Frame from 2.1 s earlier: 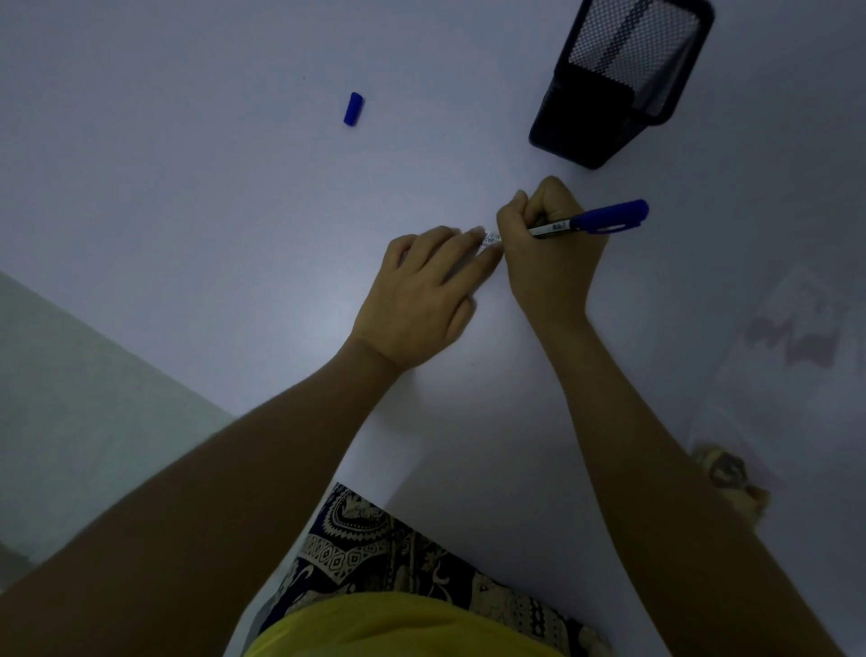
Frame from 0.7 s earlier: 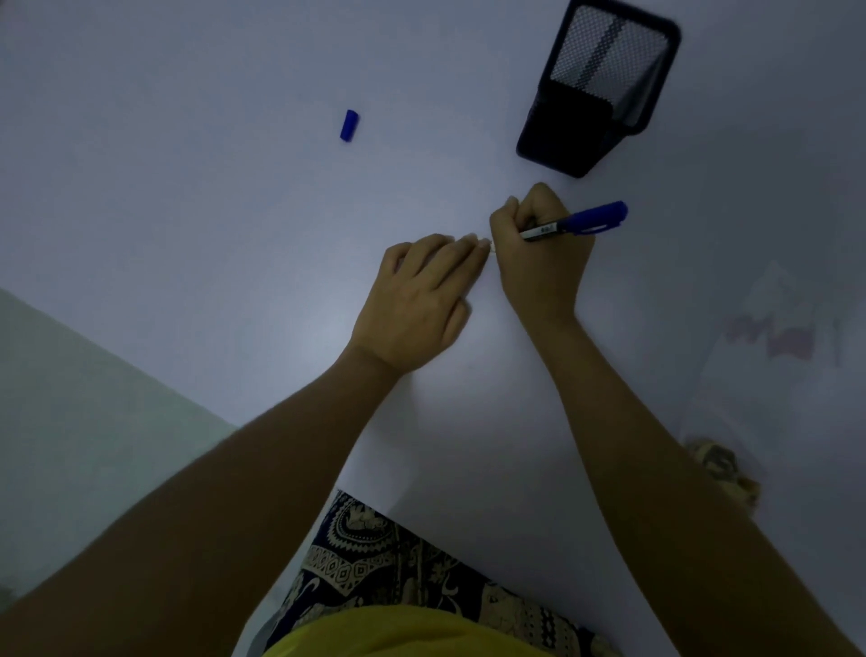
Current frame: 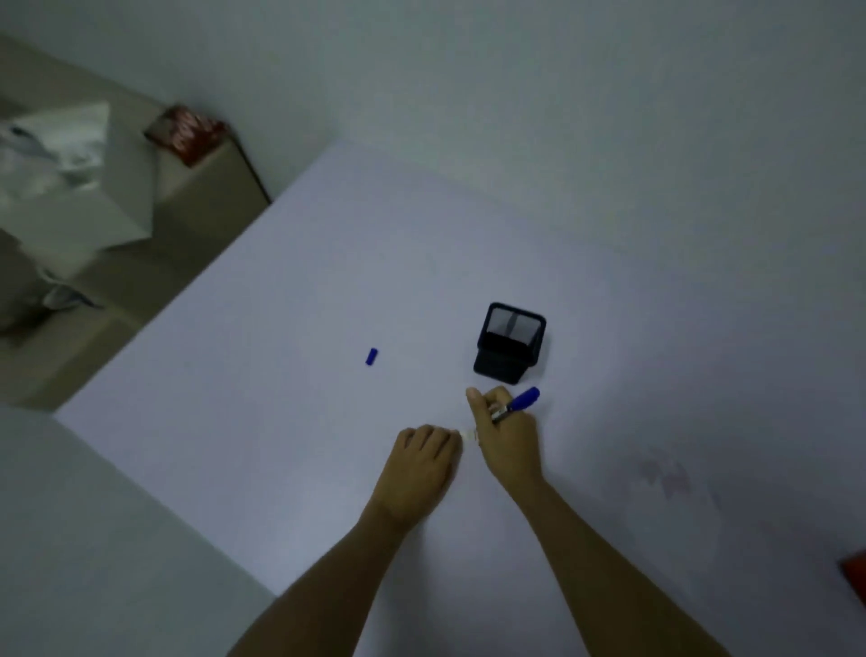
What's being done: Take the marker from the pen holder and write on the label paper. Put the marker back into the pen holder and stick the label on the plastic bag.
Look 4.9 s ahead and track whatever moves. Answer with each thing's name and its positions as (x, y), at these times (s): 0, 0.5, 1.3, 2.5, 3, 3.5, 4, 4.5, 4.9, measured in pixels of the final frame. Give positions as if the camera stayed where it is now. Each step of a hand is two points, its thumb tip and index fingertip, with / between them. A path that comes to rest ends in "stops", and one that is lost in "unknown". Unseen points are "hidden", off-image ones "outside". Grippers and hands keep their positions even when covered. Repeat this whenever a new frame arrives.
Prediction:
blue marker: (510, 406) (520, 410) (479, 365) (561, 230) (595, 305) (545, 348) (521, 356) stops
small blue marker cap: (372, 356) (372, 356) (383, 334) (481, 287) (529, 304) hidden hidden hidden hidden
small white label: (468, 436) (468, 436) (468, 436) (468, 436) (468, 436) (468, 436) (454, 457) (457, 462) (462, 427)
left hand: (451, 470)/(456, 450) (466, 432)/(459, 444) (383, 334)/(387, 331) (469, 315)/(454, 261) (479, 276)/(471, 264) (430, 394)/(435, 387) (451, 449)/(443, 426) (446, 445)/(446, 440) (455, 427)/(448, 431)
right hand: (472, 393)/(481, 419) (471, 393)/(481, 412) (438, 356)/(433, 349) (517, 171)/(513, 257) (544, 277)/(543, 299) (528, 353)/(528, 344) (517, 405)/(533, 401) (463, 462)/(479, 466) (465, 436)/(460, 437)

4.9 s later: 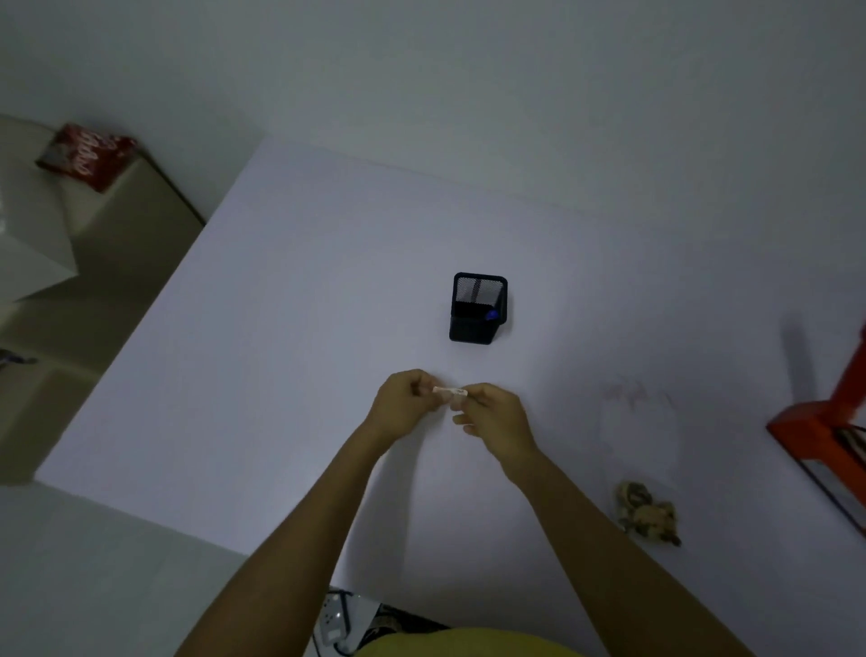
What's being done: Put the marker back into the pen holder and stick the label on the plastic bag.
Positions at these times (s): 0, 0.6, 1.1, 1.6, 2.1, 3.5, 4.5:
small white label: (451, 392) (441, 375) (420, 373) (405, 373) (396, 378) (413, 374) (567, 421)
left hand: (447, 392)/(441, 397) (437, 379)/(438, 363) (415, 379)/(415, 370) (404, 373)/(408, 360) (404, 377)/(400, 372) (413, 353)/(422, 355) (540, 388)/(545, 397)
right hand: (457, 397)/(453, 399) (449, 369)/(441, 365) (436, 365)/(426, 360) (426, 364)/(419, 359) (414, 371)/(410, 361) (418, 374)/(422, 356) (557, 406)/(548, 400)

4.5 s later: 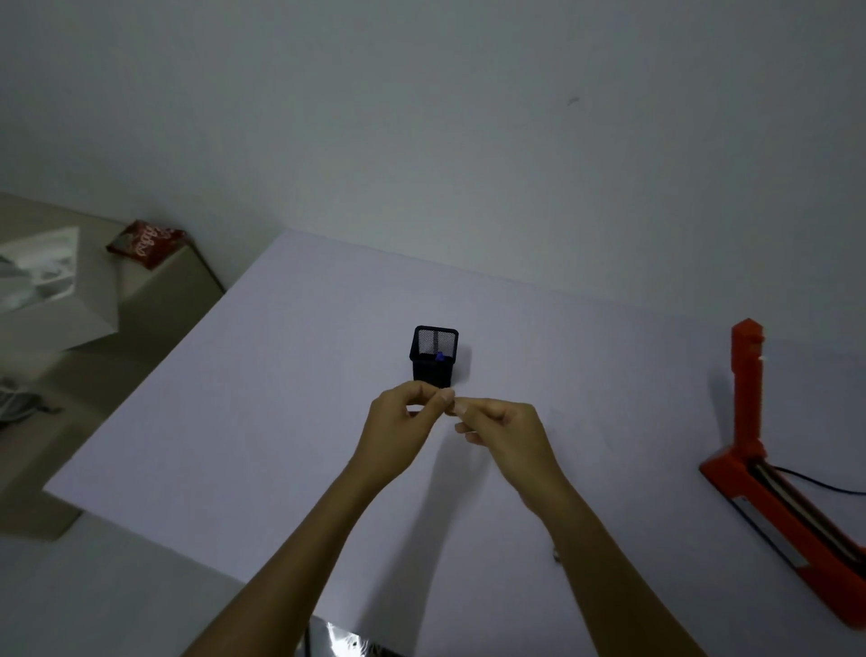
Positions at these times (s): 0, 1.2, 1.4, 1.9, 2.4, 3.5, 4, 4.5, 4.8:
small white label: (453, 402) (477, 433) (483, 434) (494, 436) (498, 437) (457, 445) (584, 463) stops
left hand: (445, 388)/(453, 398) (469, 419)/(471, 430) (473, 420)/(477, 431) (483, 420)/(496, 435) (497, 414)/(489, 431) (450, 433)/(450, 449) (579, 454)/(569, 452) (576, 464)/(570, 465) (580, 463)/(574, 468)
right hand: (458, 401)/(450, 395) (485, 422)/(472, 429) (491, 422)/(479, 432) (501, 422)/(492, 436) (503, 421)/(486, 434) (457, 464)/(460, 436) (592, 465)/(593, 460) (590, 471)/(587, 471) (596, 470)/(592, 473)

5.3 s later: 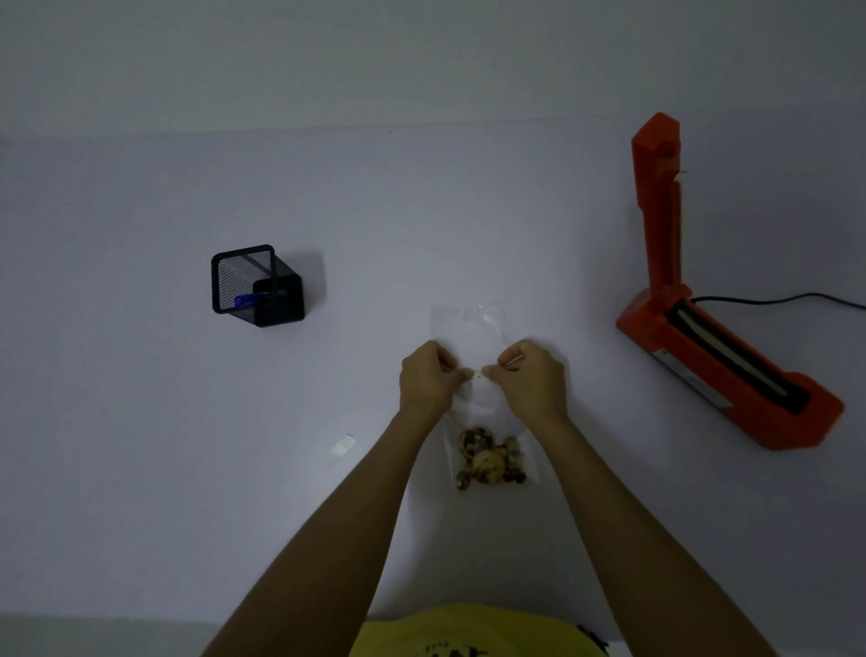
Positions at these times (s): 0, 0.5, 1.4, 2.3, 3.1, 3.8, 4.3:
small white label: (478, 374) (480, 372) (483, 369) (424, 221) stops
clear plastic bag with small items: (482, 402) (482, 402) (482, 402) (456, 346) (430, 236) (471, 250) (471, 250)
red heat sealer: (721, 363) (721, 363) (721, 363) (721, 363) (721, 363) (740, 348) (750, 308)
left hand: (472, 369)/(455, 367) (471, 369)/(452, 368) (469, 365)/(452, 368) (414, 366)/(411, 345) (443, 271)/(434, 241) (677, 314)/(690, 244) (673, 335)/(717, 268)
right hand: (487, 367)/(499, 365) (489, 373)/(510, 371) (493, 364)/(508, 366) (503, 369)/(502, 359) (555, 332)/(561, 314) (771, 416)/(793, 387) (790, 351)/(810, 331)

